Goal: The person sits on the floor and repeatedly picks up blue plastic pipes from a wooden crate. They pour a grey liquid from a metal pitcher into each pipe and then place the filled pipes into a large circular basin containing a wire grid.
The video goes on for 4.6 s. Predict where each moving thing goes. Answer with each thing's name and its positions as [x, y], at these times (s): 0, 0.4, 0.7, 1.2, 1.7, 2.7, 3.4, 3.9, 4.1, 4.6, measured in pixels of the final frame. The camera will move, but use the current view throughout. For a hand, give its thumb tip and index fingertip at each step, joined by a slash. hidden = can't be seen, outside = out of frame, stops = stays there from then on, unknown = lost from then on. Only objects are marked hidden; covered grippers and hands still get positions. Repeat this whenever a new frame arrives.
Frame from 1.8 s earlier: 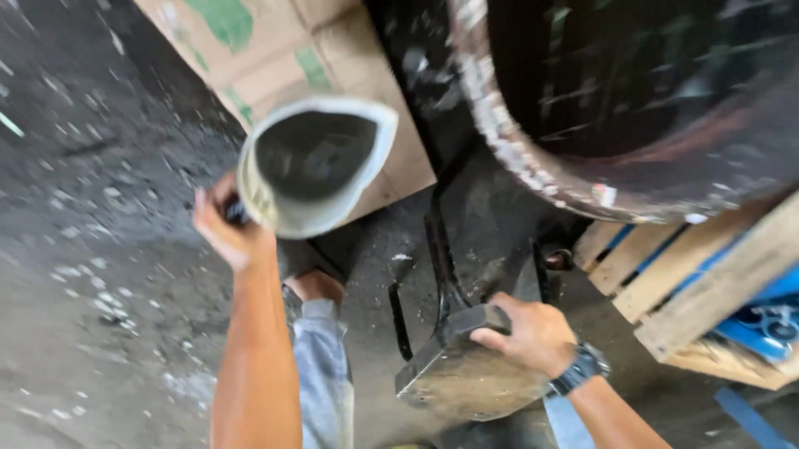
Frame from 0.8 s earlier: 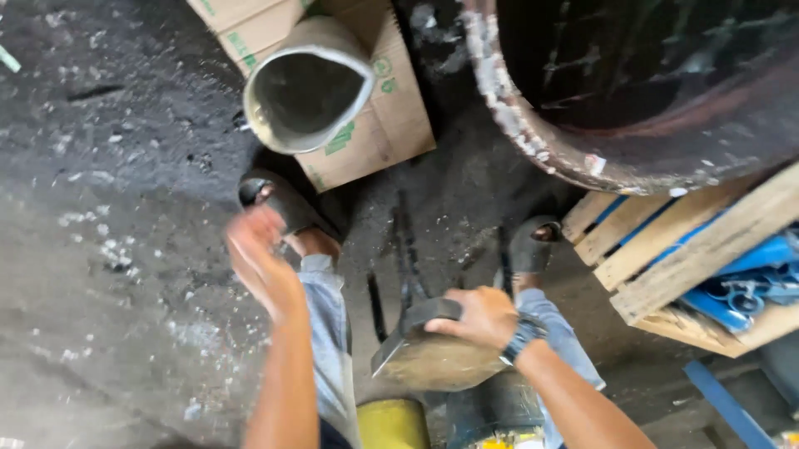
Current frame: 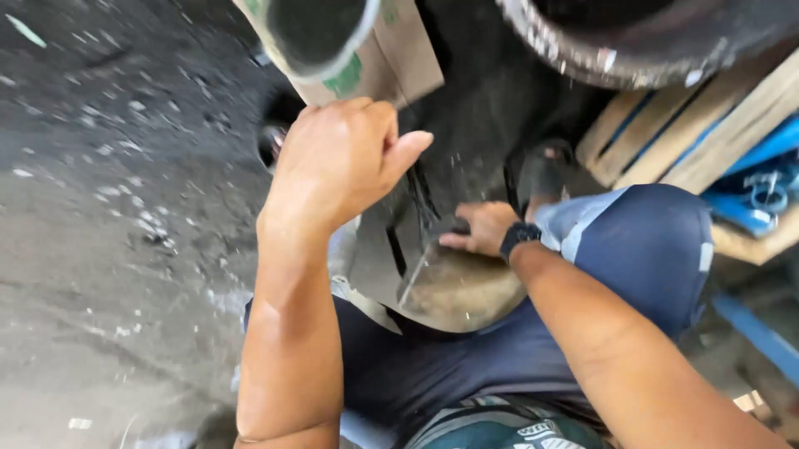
low wooden stool with metal legs: [456, 277] [449, 237] [453, 248] [477, 250] stops
left hand: [424, 134]/[372, 151] [417, 130]/[369, 145] [428, 139]/[386, 144] [470, 248]/[444, 230] [552, 181]/[536, 175] [527, 135]/[517, 155] [485, 234]/[476, 227] [532, 228]/[522, 212] [643, 249]/[634, 234] [637, 279]/[648, 289]
right hand: [438, 235]/[458, 212] [444, 263]/[474, 223] [440, 269]/[453, 219] [485, 237]/[477, 226] [594, 310]/[600, 296] [705, 46]/[694, 0] outside outside outside [798, 77]/[772, 71]

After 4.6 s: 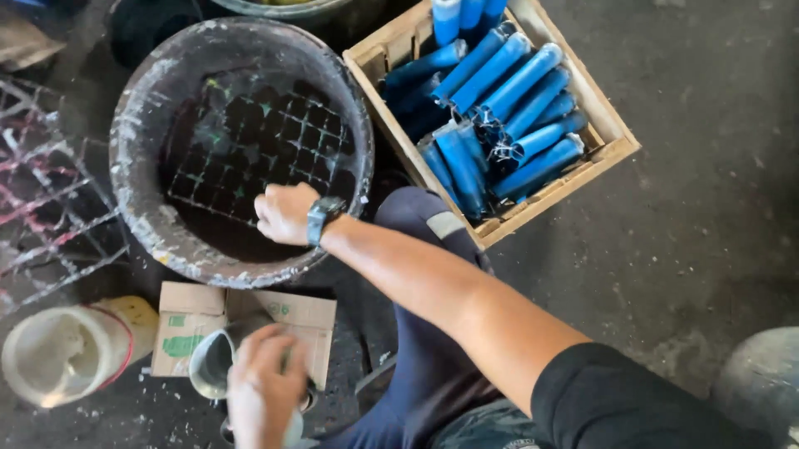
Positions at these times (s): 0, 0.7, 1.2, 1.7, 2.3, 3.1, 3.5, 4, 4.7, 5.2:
low wooden stool with metal legs: [375, 380] [383, 388] [352, 359] [364, 351] stops
blue plastic pipe with wick: [424, 65] [424, 65] [424, 65] [424, 65] [424, 65] [411, 69] [408, 76] [369, 56] [179, 271] [166, 296]
left hand: [301, 349]/[302, 350] [186, 315]/[176, 312] [182, 290]/[169, 287] [322, 324]/[322, 326] [252, 379]/[243, 370] [277, 368]/[272, 367] [281, 359]/[276, 361] [275, 349]/[271, 349] [233, 304]/[241, 301] [194, 319]/[231, 332]
right hand: [263, 220]/[275, 217] [402, 391]/[403, 360] [372, 350]/[375, 326] [303, 339]/[301, 323] [374, 183]/[359, 166] [409, 80]/[408, 61] [422, 70]/[422, 72] [372, 87]/[366, 49] [179, 290]/[162, 259] [177, 307]/[162, 276]

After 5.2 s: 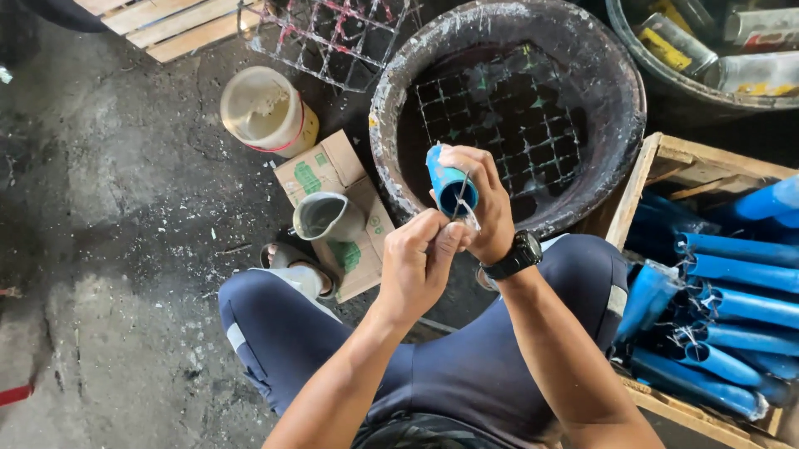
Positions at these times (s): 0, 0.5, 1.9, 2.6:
blue plastic pipe with wick: [451, 182] [459, 181] [533, 151] [511, 167]
left hand: [458, 218]/[456, 248] [459, 216]/[465, 247] [452, 205]/[430, 160] [388, 200]/[386, 212]
right hand: [426, 188]/[444, 162] [431, 184]/[452, 159] [554, 164]/[552, 108] [523, 187]/[523, 117]

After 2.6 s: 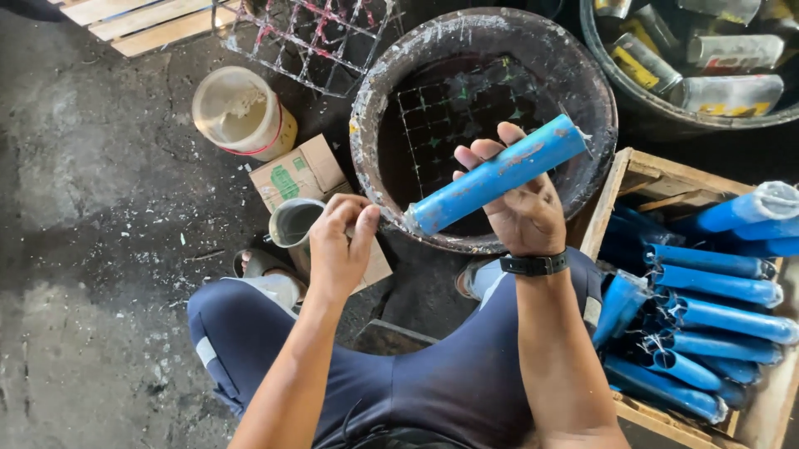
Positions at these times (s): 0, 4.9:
metal pitcher: [297, 224] [499, 24]
left hand: [372, 206]/[370, 219] [448, 43]/[447, 20]

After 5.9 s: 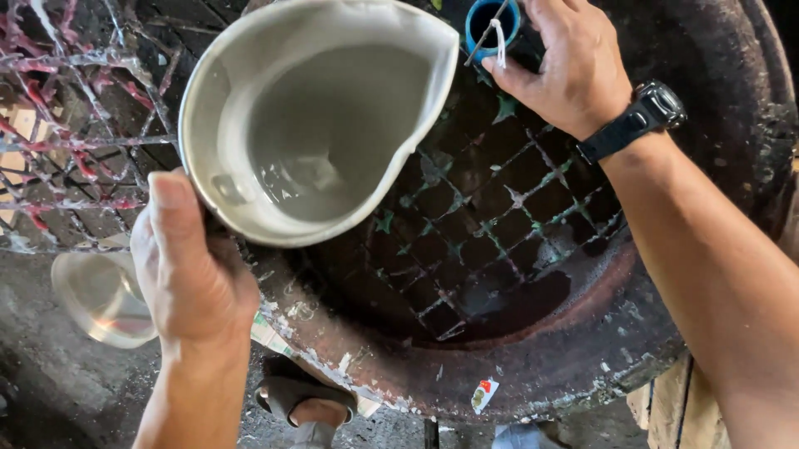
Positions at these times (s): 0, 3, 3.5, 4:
metal pitcher: [315, 122] [349, 76] [346, 76] [343, 75]
blue plastic pipe with wick: [492, 27] hidden hidden [473, 45]
left hand: [167, 192]/[233, 193] [223, 38]/[211, 132] [218, 22]/[210, 126] [211, 1]/[199, 116]

